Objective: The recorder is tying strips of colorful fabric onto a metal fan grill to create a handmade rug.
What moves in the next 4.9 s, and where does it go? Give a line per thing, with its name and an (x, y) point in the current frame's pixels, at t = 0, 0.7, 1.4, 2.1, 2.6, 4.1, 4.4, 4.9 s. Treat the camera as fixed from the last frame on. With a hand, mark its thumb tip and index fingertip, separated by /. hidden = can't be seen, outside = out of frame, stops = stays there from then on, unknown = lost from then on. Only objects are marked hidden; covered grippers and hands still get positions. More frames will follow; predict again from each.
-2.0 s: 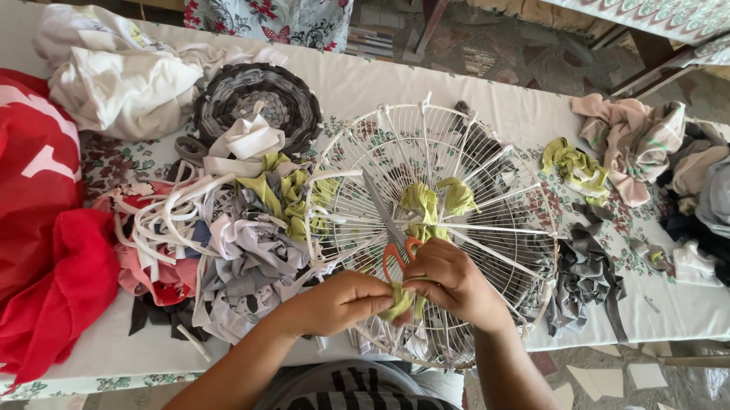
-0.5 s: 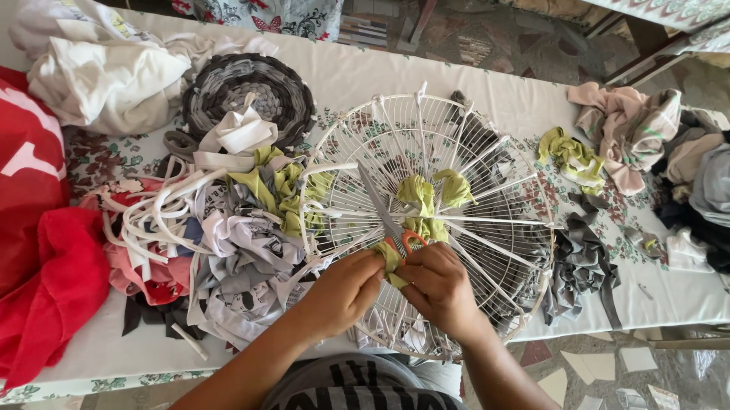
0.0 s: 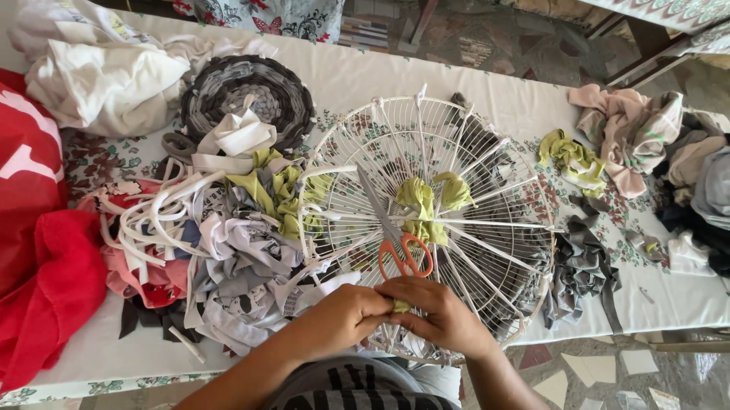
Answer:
orange-handled scissors: (389, 230) (389, 230) (389, 230) (409, 255) (401, 252) (381, 248) stops
coiled green fabric strip: (399, 306) (454, 213) (437, 215) stops
long green fabric strip: hidden hidden hidden (291, 226) (290, 210) (315, 206) (367, 263) (406, 250)
left hand: (385, 325)/(379, 328) (373, 282)/(380, 277) (379, 297)/(384, 295) (282, 220)/(278, 223) (280, 219)/(282, 210) (98, 180)/(108, 221) (294, 236)/(294, 264) (355, 276)/(360, 266)
right hand: (389, 324)/(379, 291) (442, 220)/(461, 222) (395, 272)/(400, 243) (421, 287)/(425, 273) (406, 284)/(410, 272) (547, 218)/(535, 235) (492, 229)/(495, 245) (443, 233)/(434, 256)

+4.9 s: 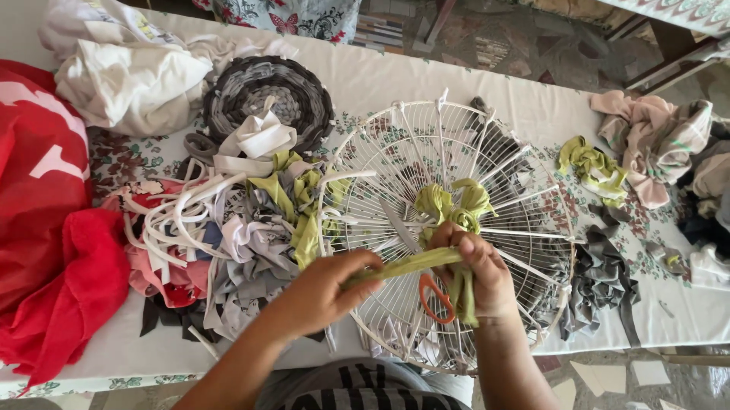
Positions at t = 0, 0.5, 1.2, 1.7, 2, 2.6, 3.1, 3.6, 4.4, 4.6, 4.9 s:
long green fabric strip: (428, 261) (463, 296) (449, 268) (408, 280) (451, 279) (439, 263) (389, 257) (368, 306) (375, 309) (375, 311) (387, 298)
left hand: (376, 286)/(381, 276) (401, 324)/(389, 332) (407, 326)/(382, 342) (381, 281)/(379, 298) (403, 305)/(395, 330) (388, 279)/(388, 303) (341, 228)/(354, 238) (370, 272)/(377, 257) (376, 258)/(390, 266) (373, 255)/(388, 266) (405, 303)/(403, 291)
right hand: (466, 245)/(456, 267) (479, 250)/(489, 263) (459, 225)/(478, 252) (424, 285)/(419, 295) (507, 211)/(501, 239) (460, 248)/(467, 264) (399, 273)/(386, 264) (387, 290)/(386, 245) (401, 301)/(386, 284) (404, 302)/(386, 288) (411, 285)/(413, 290)

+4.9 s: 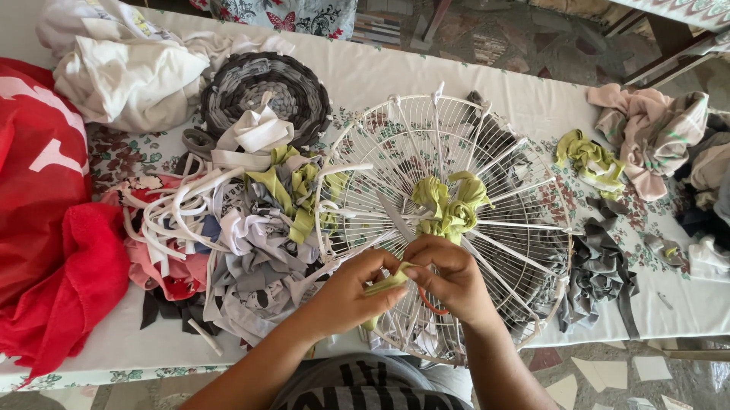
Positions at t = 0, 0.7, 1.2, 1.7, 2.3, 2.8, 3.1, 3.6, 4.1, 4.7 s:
orange-handled scissors: (411, 238) (411, 238) (411, 238) (411, 238) (411, 238) (411, 238) (411, 238) (411, 238) (424, 251) (441, 262)
long green fabric strip: (383, 288) (381, 297) (381, 295) (383, 296) (382, 298) (379, 297) (377, 296) (377, 303) (372, 295) (368, 293)
left hand: (401, 294)/(399, 281) (394, 276)/(399, 265) (392, 269)/(397, 257) (386, 275)/(395, 267) (397, 284)/(395, 259) (393, 283)/(393, 270) (391, 273)/(397, 262) (398, 284)/(398, 269) (380, 270)/(385, 255) (375, 266)/(379, 249)
right hand: (407, 275)/(409, 280) (398, 285)/(401, 259) (403, 277)/(406, 257) (404, 274)/(405, 272) (403, 270)/(403, 268) (398, 281)/(400, 264) (400, 274)/(399, 272) (398, 275)/(402, 277) (425, 288)/(427, 256) (446, 289)/(443, 264)

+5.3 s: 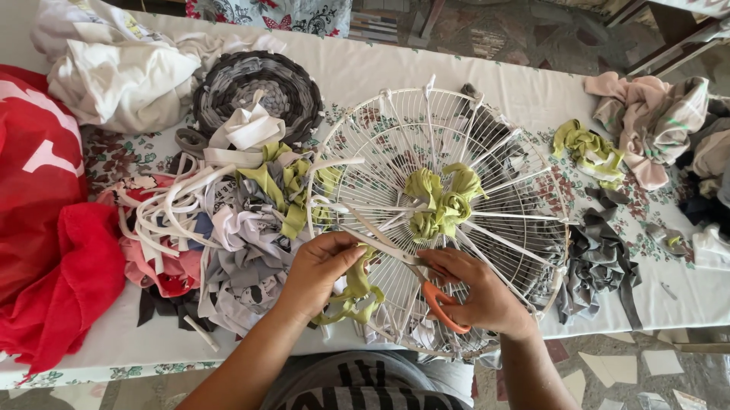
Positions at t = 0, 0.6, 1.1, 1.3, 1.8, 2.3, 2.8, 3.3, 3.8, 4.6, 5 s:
orange-handled scissors: (411, 261) (407, 260) (426, 244) (411, 255) (400, 261) (399, 262) (397, 263) (394, 266) (394, 267) (393, 261) (393, 260)
left hand: (363, 251)/(364, 243) (354, 253)/(355, 238) (353, 251)/(354, 242) (355, 254)/(356, 237) (348, 260)/(332, 236) (352, 262)/(341, 238) (350, 265)/(342, 237) (351, 263)/(342, 238) (354, 263)/(345, 239) (352, 254)/(341, 236) (353, 251)/(342, 228)
right hand: (425, 309)/(422, 253) (431, 294)/(423, 248) (445, 283)/(442, 235) (434, 293)/(426, 246) (428, 303)/(419, 252) (426, 301)/(418, 252) (424, 304)/(413, 256) (421, 303)/(409, 258) (416, 309)/(408, 260) (407, 299)/(407, 257) (405, 293)/(406, 255)

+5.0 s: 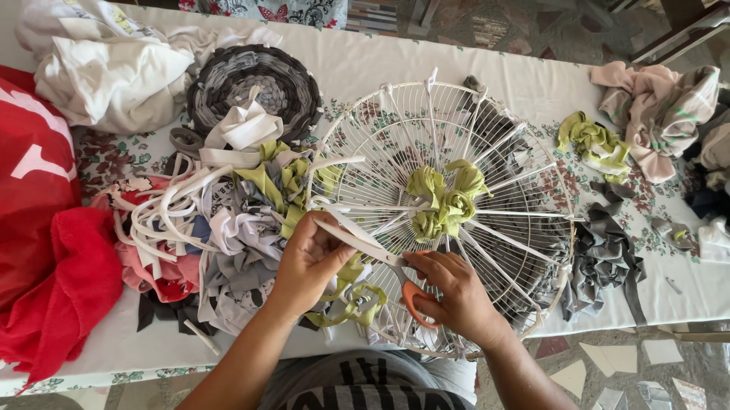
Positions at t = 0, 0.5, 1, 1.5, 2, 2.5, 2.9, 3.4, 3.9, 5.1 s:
orange-handled scissors: (394, 261) (411, 241) stops
long green fabric strip: (355, 292) (359, 292) (375, 295) (380, 289) (381, 292) (363, 278) (362, 282) (370, 310) (430, 302) (424, 291)
wide green fabric strip: (292, 218) (292, 218) (292, 218) (292, 218) (292, 218) (296, 216) (282, 203) (329, 251) (388, 228) (323, 281)
left hand: (352, 253)/(341, 229) (369, 260)/(365, 251) (387, 266)/(386, 261) (391, 277)/(391, 273) (389, 280)/(391, 279) (298, 229)/(282, 214) (267, 207)/(269, 205) (388, 311)/(386, 304) (270, 231)/(272, 212) (400, 300)/(405, 293)
right hand: (406, 294)/(406, 256) (416, 263)/(420, 248) (397, 273)/(393, 279) (395, 289)/(388, 265) (414, 265)/(413, 269) (411, 270)/(406, 275) (408, 276)/(404, 281) (388, 325)/(370, 308) (526, 254)/(518, 247) (428, 273)/(421, 270)

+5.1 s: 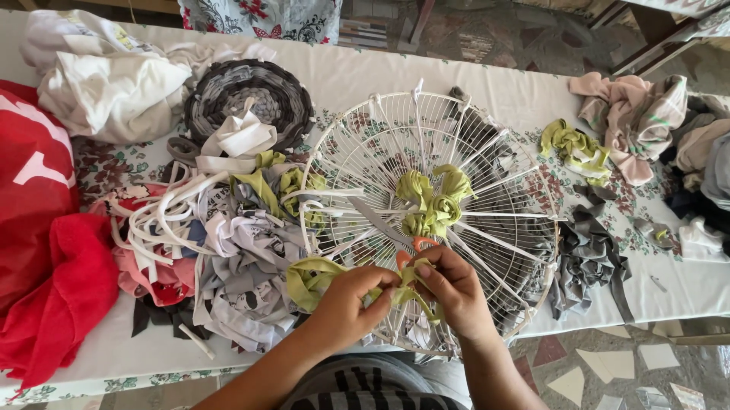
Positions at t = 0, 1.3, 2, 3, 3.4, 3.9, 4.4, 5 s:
orange-handled scissors: (400, 238) (400, 238) (401, 241) (439, 232) (433, 233) (435, 230) stops
long green fabric strip: (417, 290) (404, 294) (388, 302) stops
wide green fabric strip: (319, 280) (315, 283) (359, 278) (314, 280) stops
left hand: (394, 298)/(399, 292) (392, 291)/(394, 256) (373, 265)/(379, 256) (389, 290)/(391, 274) (388, 288)/(394, 266) (387, 280)/(392, 273) (394, 285)/(393, 273) (388, 278)/(390, 270)
right hand: (421, 272)/(415, 270) (403, 282)/(405, 281) (417, 275)/(415, 246) (403, 273)/(409, 233) (397, 280)/(404, 238) (399, 274)/(408, 236) (402, 270)/(411, 232) (402, 265)/(411, 227)

